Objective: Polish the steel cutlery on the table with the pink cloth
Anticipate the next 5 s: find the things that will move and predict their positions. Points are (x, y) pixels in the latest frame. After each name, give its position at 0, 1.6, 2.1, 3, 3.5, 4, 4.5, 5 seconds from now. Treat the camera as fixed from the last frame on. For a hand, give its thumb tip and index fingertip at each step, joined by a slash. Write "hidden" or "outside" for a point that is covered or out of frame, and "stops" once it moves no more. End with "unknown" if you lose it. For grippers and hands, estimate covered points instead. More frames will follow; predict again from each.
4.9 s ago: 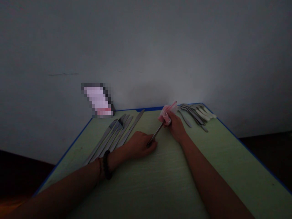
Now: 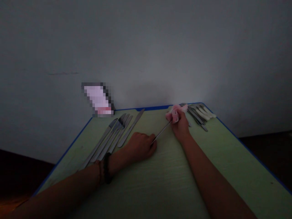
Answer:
steel table knife: (168, 125) (169, 126) (168, 115) (167, 115) stops
pink cloth: (176, 113) (173, 114) (164, 117) (164, 117) (161, 119) stops
left hand: (157, 143)/(152, 143) (161, 151)/(155, 148) (159, 140)/(154, 143) (154, 131)/(156, 140) (156, 133)/(155, 138) (156, 133)/(155, 136) stops
right hand: (179, 110)/(176, 111) (175, 110)/(168, 116) (165, 113)/(162, 117) (162, 122)/(160, 123) (159, 126)/(157, 125) stops

